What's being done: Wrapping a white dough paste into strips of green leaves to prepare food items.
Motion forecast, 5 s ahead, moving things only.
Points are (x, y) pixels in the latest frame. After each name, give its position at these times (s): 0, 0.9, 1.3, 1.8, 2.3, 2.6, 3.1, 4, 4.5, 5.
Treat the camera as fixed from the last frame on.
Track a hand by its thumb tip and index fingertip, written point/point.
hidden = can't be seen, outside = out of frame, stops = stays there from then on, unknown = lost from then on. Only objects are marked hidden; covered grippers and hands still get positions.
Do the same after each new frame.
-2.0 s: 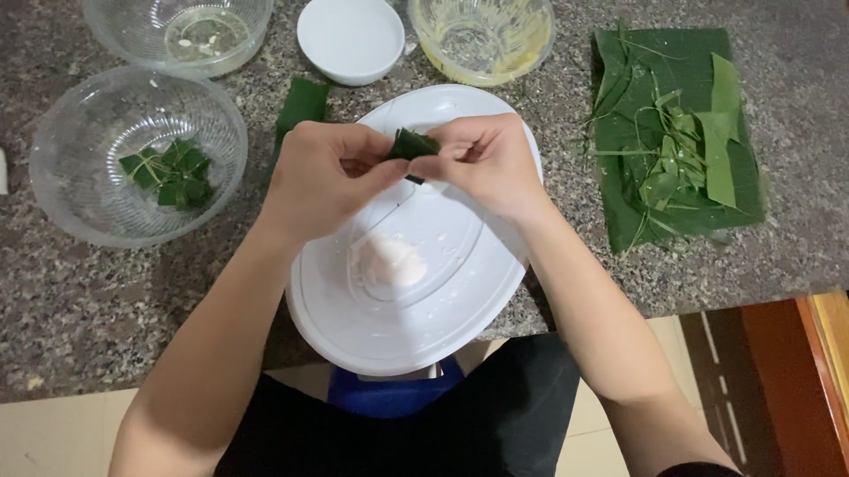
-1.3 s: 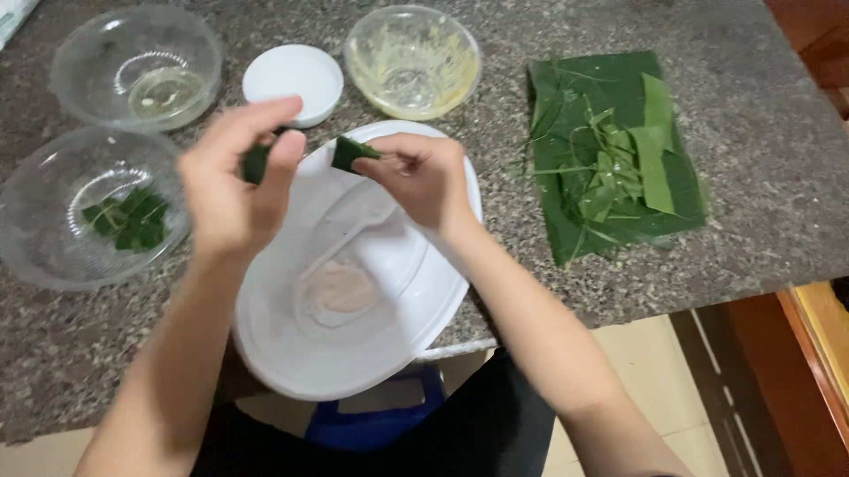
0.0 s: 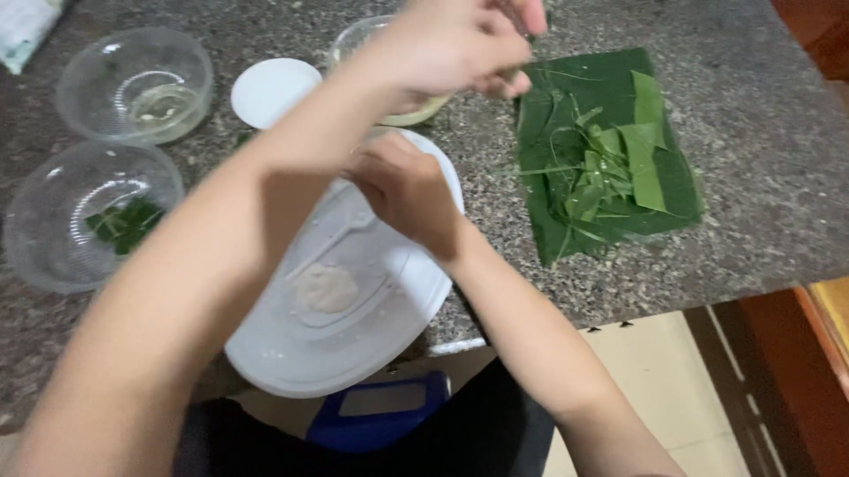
folded green leaf packet: hidden (328, 165) (354, 139) (362, 139) (346, 162) (344, 170) (345, 201) (344, 177) (342, 166) (346, 170)
thin green leaf tying strip: (515, 27) (308, 93) (315, 152) (355, 165) (349, 163) (343, 169) (340, 197) (341, 176) (346, 141) (339, 165)
left hand: (514, 55)/(537, 38) (316, 135)/(328, 134) (332, 170)/(337, 175) (347, 202)/(347, 186) (342, 174)/(339, 163) (333, 164)/(335, 155) (326, 194)/(330, 192) (306, 187)/(301, 181) (309, 189)/(303, 188) (307, 185)/(311, 186)
right hand: (355, 173)/(350, 165) (336, 174)/(333, 160) (354, 147)/(360, 146) (373, 132)/(385, 132) (359, 151)/(359, 149) (354, 162)/(353, 158) (362, 197)/(359, 184) (354, 209)/(356, 193) (395, 156)/(380, 138) (390, 155)/(393, 144)

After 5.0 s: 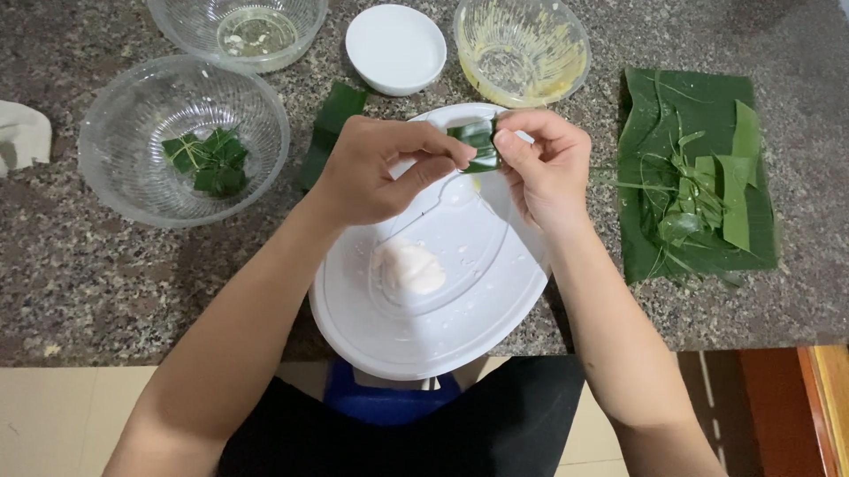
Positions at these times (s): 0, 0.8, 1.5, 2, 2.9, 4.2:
folded green leaf packet: (474, 146) (470, 124) (461, 164) (459, 177) (452, 142) (485, 138)
thin green leaf tying strip: (478, 140) (482, 118) (478, 155) (476, 193) (476, 154) (505, 125)
left hand: (456, 159)/(464, 162) (444, 149)/(451, 138) (437, 150)/(444, 146) (440, 160)/(444, 157) (417, 131)/(428, 124) (466, 173)/(468, 183)
right hand: (505, 137)/(509, 125) (510, 126)/(504, 107) (555, 100)/(553, 99) (600, 79)/(597, 75) (656, 77)/(669, 34) (521, 121)/(520, 118)

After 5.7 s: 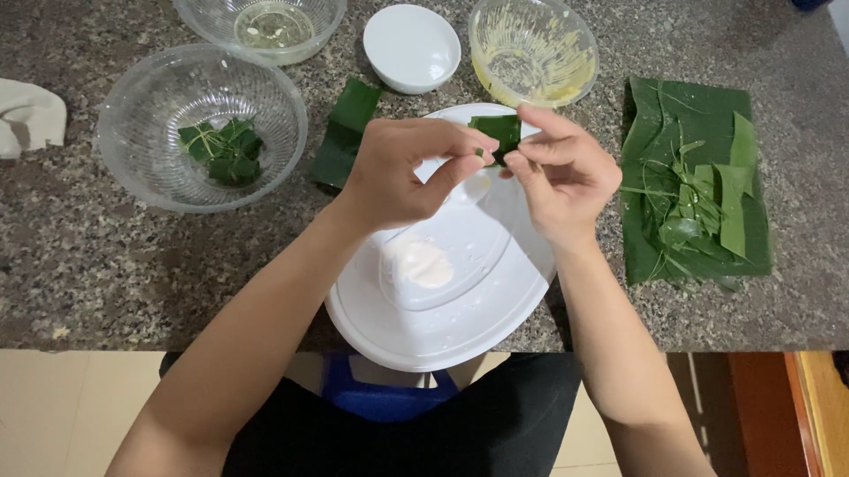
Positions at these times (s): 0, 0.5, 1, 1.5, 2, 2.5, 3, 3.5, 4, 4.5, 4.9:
folded green leaf packet: (496, 138) (501, 140) (486, 160) (476, 170) (474, 171) (466, 172) (467, 165) (475, 164) stops
left hand: (479, 154)/(470, 171) (468, 136)/(483, 144) (471, 139)/(487, 137) (481, 154)/(478, 145) (481, 162)/(481, 148) (471, 147)/(472, 156) (470, 135)/(464, 147) (469, 148)/(470, 151) (474, 155)/(477, 155) (476, 155)/(480, 142) (478, 167)/(482, 142)
right hand: (508, 154)/(525, 155) (518, 152)/(536, 153) (505, 163)/(519, 160) (483, 170)/(506, 159) (469, 171)/(484, 167) (474, 168)/(481, 156) (481, 157)/(484, 150) (481, 154)/(485, 155) (481, 152)/(484, 153) (489, 151)/(488, 145) (489, 152)/(487, 145)

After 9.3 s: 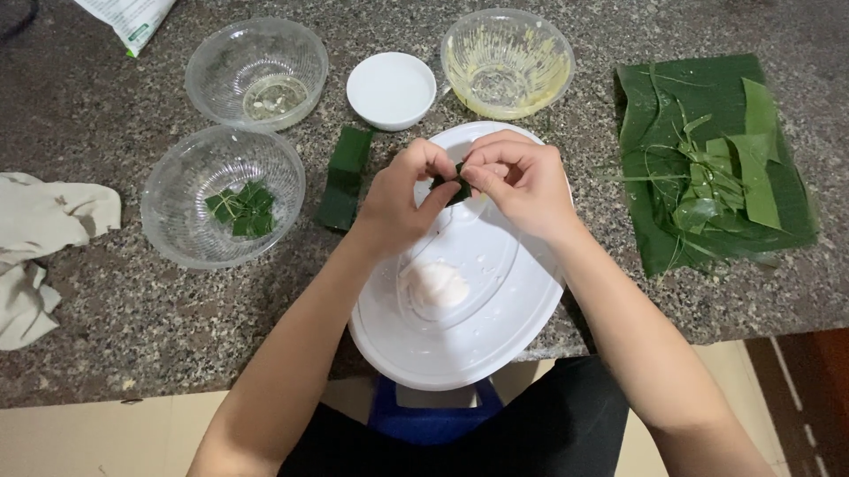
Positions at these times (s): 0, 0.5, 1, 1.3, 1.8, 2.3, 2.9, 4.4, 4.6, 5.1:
thin green leaf tying strip: (459, 171) (455, 174) (459, 171) (457, 173) (455, 170) (463, 173) (460, 169) (443, 152) (454, 163) (458, 169)
left hand: (458, 187)/(449, 175) (455, 189)/(445, 180) (453, 178)/(453, 175) (454, 188)/(450, 181) (451, 170)/(454, 182) (445, 160)/(449, 187) (446, 175)/(457, 184) (439, 160)/(436, 155) (441, 165)/(445, 156) (456, 183)/(456, 151)
right hand: (471, 171)/(473, 168) (465, 176)/(464, 174) (464, 172)/(462, 170) (463, 173)/(461, 174) (463, 172)/(461, 172) (469, 164)/(470, 167) (468, 167)/(469, 164) (465, 174)/(467, 150) stops

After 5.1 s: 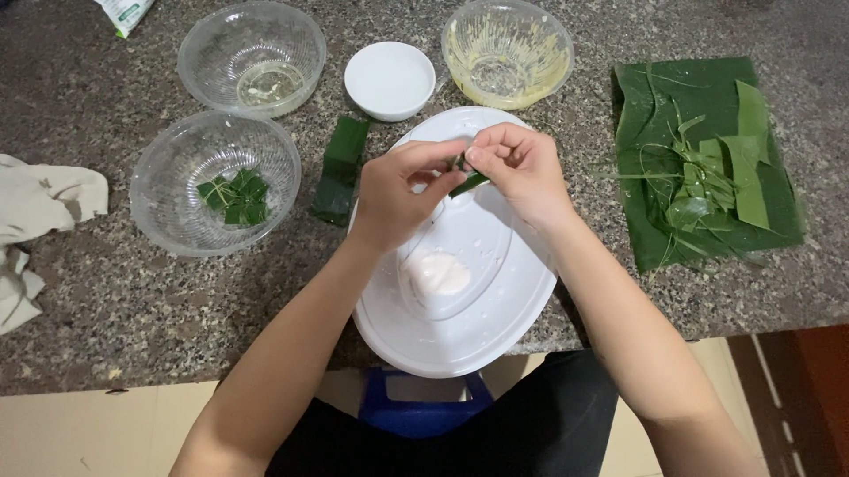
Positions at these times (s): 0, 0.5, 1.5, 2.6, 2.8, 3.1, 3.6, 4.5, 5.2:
left hand: (459, 176)/(461, 143) (460, 173)/(461, 152) (459, 161)/(460, 165) (455, 170)/(452, 163) (456, 169)/(454, 165) (455, 172)/(456, 169) (460, 175)/(454, 168) (459, 181)/(449, 188) (463, 177)/(456, 181)
right hand: (467, 152)/(472, 146) (466, 162)/(468, 151) (467, 163)/(465, 159) (461, 167)/(459, 161) (463, 165)/(462, 158) (463, 163)/(461, 157) (466, 162)/(464, 158) (476, 159)/(476, 166) (481, 147)/(473, 152)

